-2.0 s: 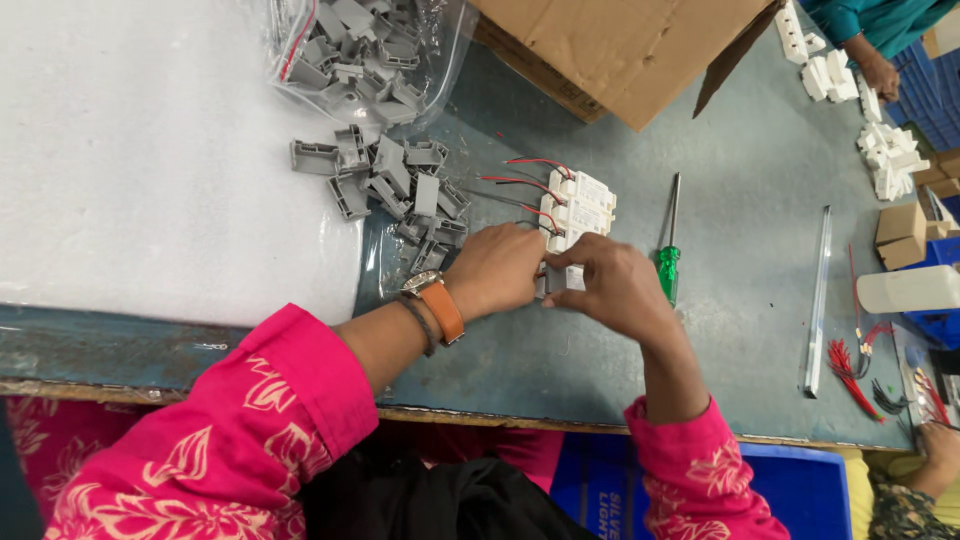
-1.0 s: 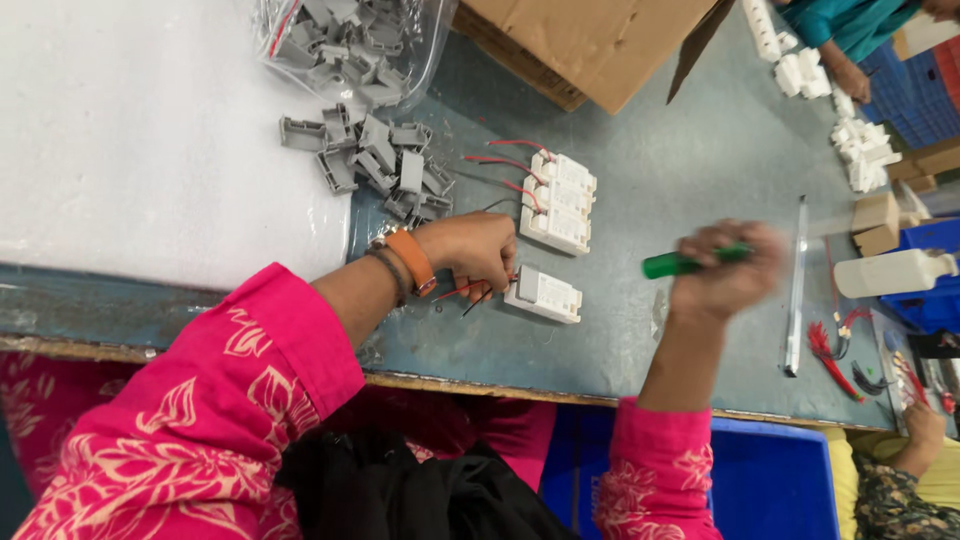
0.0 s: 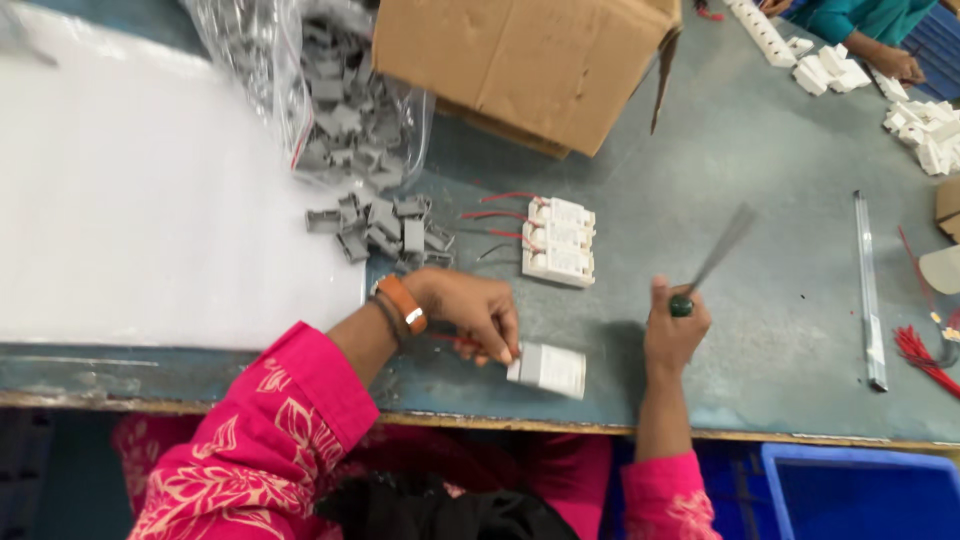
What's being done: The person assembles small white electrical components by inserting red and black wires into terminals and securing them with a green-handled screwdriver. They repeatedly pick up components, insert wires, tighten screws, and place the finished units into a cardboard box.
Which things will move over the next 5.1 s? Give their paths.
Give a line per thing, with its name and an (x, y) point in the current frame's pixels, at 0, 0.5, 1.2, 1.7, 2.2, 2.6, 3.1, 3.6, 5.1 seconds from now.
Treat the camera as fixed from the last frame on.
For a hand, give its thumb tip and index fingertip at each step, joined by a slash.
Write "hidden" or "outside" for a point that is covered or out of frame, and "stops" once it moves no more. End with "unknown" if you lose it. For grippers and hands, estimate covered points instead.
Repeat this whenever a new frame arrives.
green-handled screwdriver: (696, 285) (656, 267) (659, 262) (633, 278) (631, 278) (630, 274) (625, 277) stops
white wired driver module: (558, 266) (558, 266) (564, 343) (551, 354) stops
white wired driver module: (559, 240) (559, 240) (554, 305) (540, 322) stops
white wired driver module: (561, 214) (561, 214) (554, 284) (536, 292) stops
left hand: (511, 358)/(512, 360) (609, 85)/(593, 74) (606, 366)/(588, 292) (609, 368)/(584, 298) (606, 368)/(585, 296) (605, 366)/(585, 293) (602, 368)/(582, 296) (603, 369)/(582, 296) (342, 383)/(333, 341)
right hand: (672, 278)/(668, 307) (636, 282)/(654, 293) (646, 291)/(663, 271) (628, 298)/(641, 277) (629, 297)/(642, 277) (627, 298)/(640, 277) (626, 300)/(638, 280) (627, 299)/(640, 278) (632, 308)/(642, 278)

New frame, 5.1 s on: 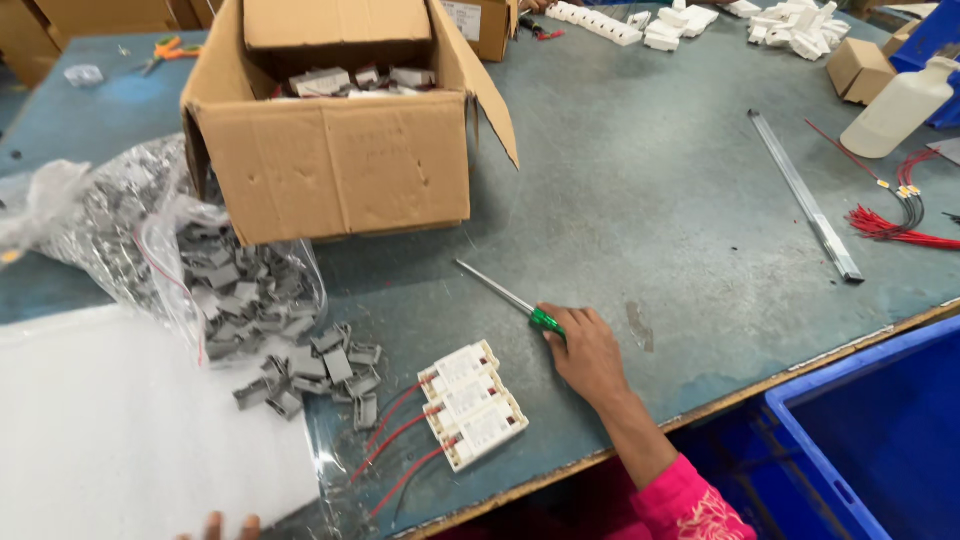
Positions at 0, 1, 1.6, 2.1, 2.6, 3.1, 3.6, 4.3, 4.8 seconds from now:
gray plastic terminal cover: hidden hidden hidden hidden (362, 342) (455, 371) (441, 439) (421, 452) (417, 445)
left hand: (321, 536)/(294, 499) outside outside outside (411, 439)/(405, 427) (398, 444)/(392, 439) (418, 475)/(419, 469) (416, 481)/(420, 472) (428, 483)/(430, 463)
right hand: (548, 329)/(541, 299) (519, 336)/(504, 318) (523, 345)/(509, 325) (498, 349)/(485, 330) (360, 355)/(353, 335) (444, 375)/(430, 366) (476, 452)/(434, 417) (448, 473)/(419, 426) (447, 462)/(419, 437)

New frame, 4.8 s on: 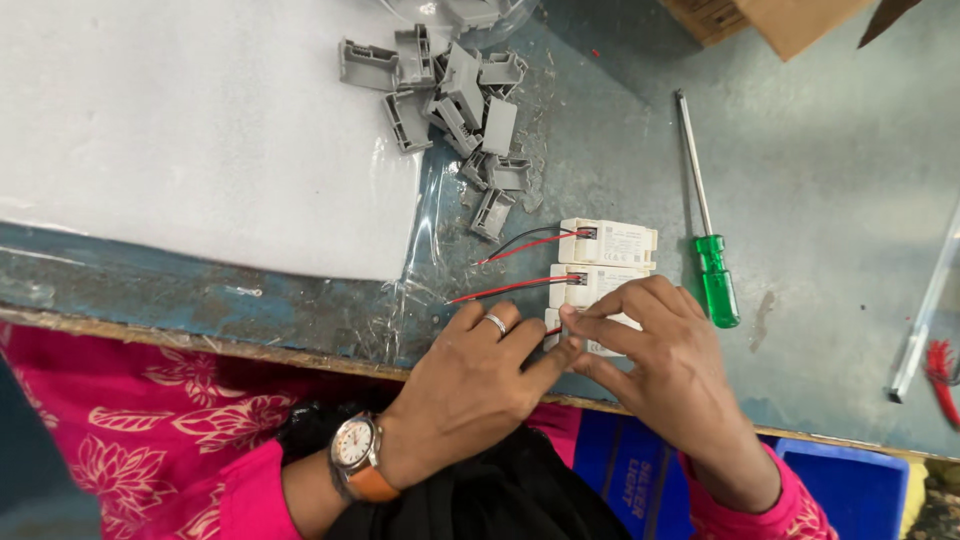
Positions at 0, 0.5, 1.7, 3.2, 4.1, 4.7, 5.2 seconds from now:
green-handled screwdriver: (706, 224) (706, 224) (765, 390) (750, 300) stops
white wired driver module: (594, 330) (592, 337) (580, 334) (724, 179) stops
gray plastic terminal cover: (571, 332) (560, 332) (559, 325) (713, 193) stops
gray plastic terminal cover: (490, 214) (490, 214) (490, 214) (609, 333) (582, 286) (554, 280) (560, 286)
left hand: (545, 373)/(555, 348) (527, 374)/(562, 346) (521, 360)/(521, 353) (554, 340)/(572, 311) (518, 314)/(556, 286) (529, 320)/(552, 290) (537, 335)/(563, 303)
right hand: (568, 358)/(561, 312) (706, 257)/(744, 243) (722, 360)/(662, 386) (589, 375)/(605, 296) (558, 310)/(564, 255) (567, 309)/(555, 266) (757, 273)/(803, 261)

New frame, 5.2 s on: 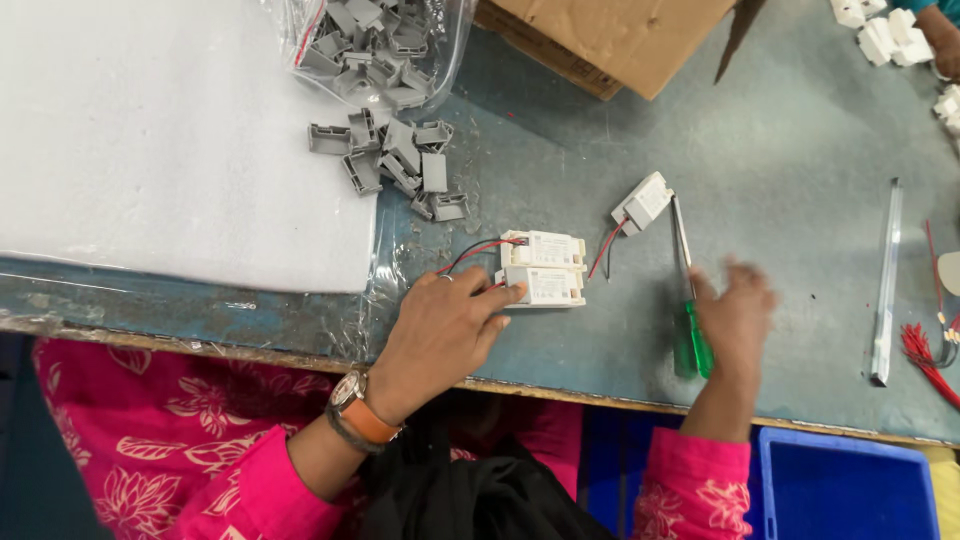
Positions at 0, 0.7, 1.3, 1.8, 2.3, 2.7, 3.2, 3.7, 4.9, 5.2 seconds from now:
green-handled screwdriver: (690, 291) (774, 342) (765, 318) (585, 230) (621, 306) (716, 262) (709, 280) (709, 280) (709, 280) (734, 309)
white wired driver module: (543, 287) (538, 288) (542, 283) (523, 296) (606, 287) (666, 263) stops
white wired driver module: (543, 249) (543, 249) (543, 249) (543, 249) (543, 249) (543, 249) (543, 249) (535, 254) (537, 284) (538, 288)
gray plastic terminal cover: (516, 285) (516, 285) (518, 281) (512, 296) (587, 299) (657, 267) stops
gray plastic terminal cover: hidden hidden hidden hidden hidden (484, 225) (570, 312) (519, 254) (509, 285) (511, 289)
left hand: (502, 323)/(518, 295) (498, 328)/(505, 262) (492, 323)/(495, 262) (483, 316)/(491, 301) (468, 217)/(462, 210) (493, 232)/(481, 221) (549, 328)/(556, 295) (469, 283)/(483, 263) (511, 327)/(519, 272) (503, 320)/(502, 254)
right hand: (685, 273)/(719, 258) (866, 337)/(819, 304) (816, 342)/(702, 328) (598, 232)/(566, 265) (590, 310)/(605, 290) (695, 268)/(723, 240) (575, 319)/(550, 277) (510, 285)/(498, 228) (693, 272)/(728, 259) (712, 300)/(721, 294)

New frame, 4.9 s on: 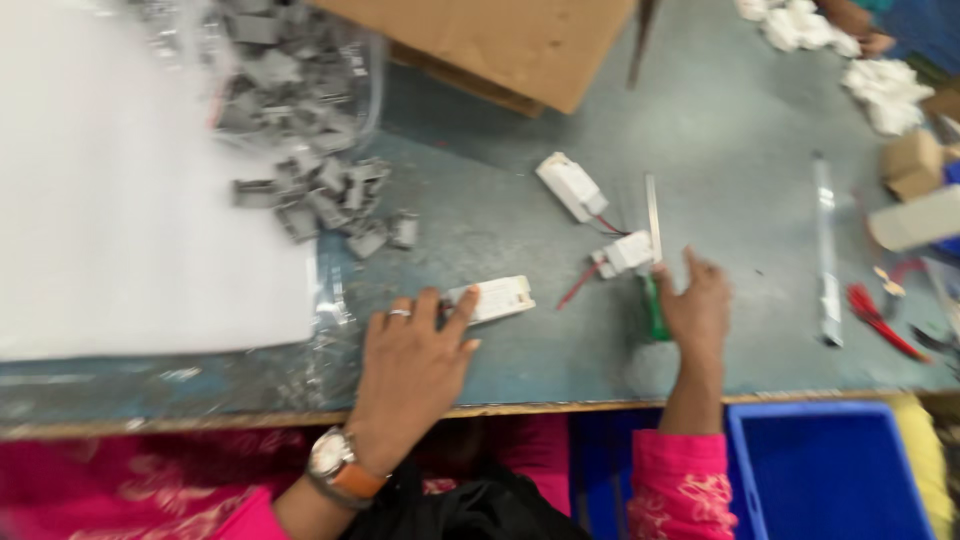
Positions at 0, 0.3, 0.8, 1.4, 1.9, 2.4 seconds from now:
green-handled screwdriver: (657, 266) (686, 294) (646, 282) (561, 243) (568, 267) (715, 280)
white wired driver module: (492, 300) (490, 305) (481, 302) (469, 306) (581, 258) (621, 244)
gray plastic terminal cover: (465, 305) (465, 309) (462, 304) (453, 308) (563, 270) hidden
left hand: (472, 345)/(472, 291) (462, 340)/(452, 278) (422, 332)/(410, 330) (420, 345)/(420, 326) (420, 248)/(423, 208) (613, 322)/(645, 241)
right hand: (644, 264)/(675, 247) (665, 288)/(673, 281) (691, 260)/(615, 229) (506, 239)/(500, 279) (556, 275)/(567, 264) (703, 291)/(716, 268)

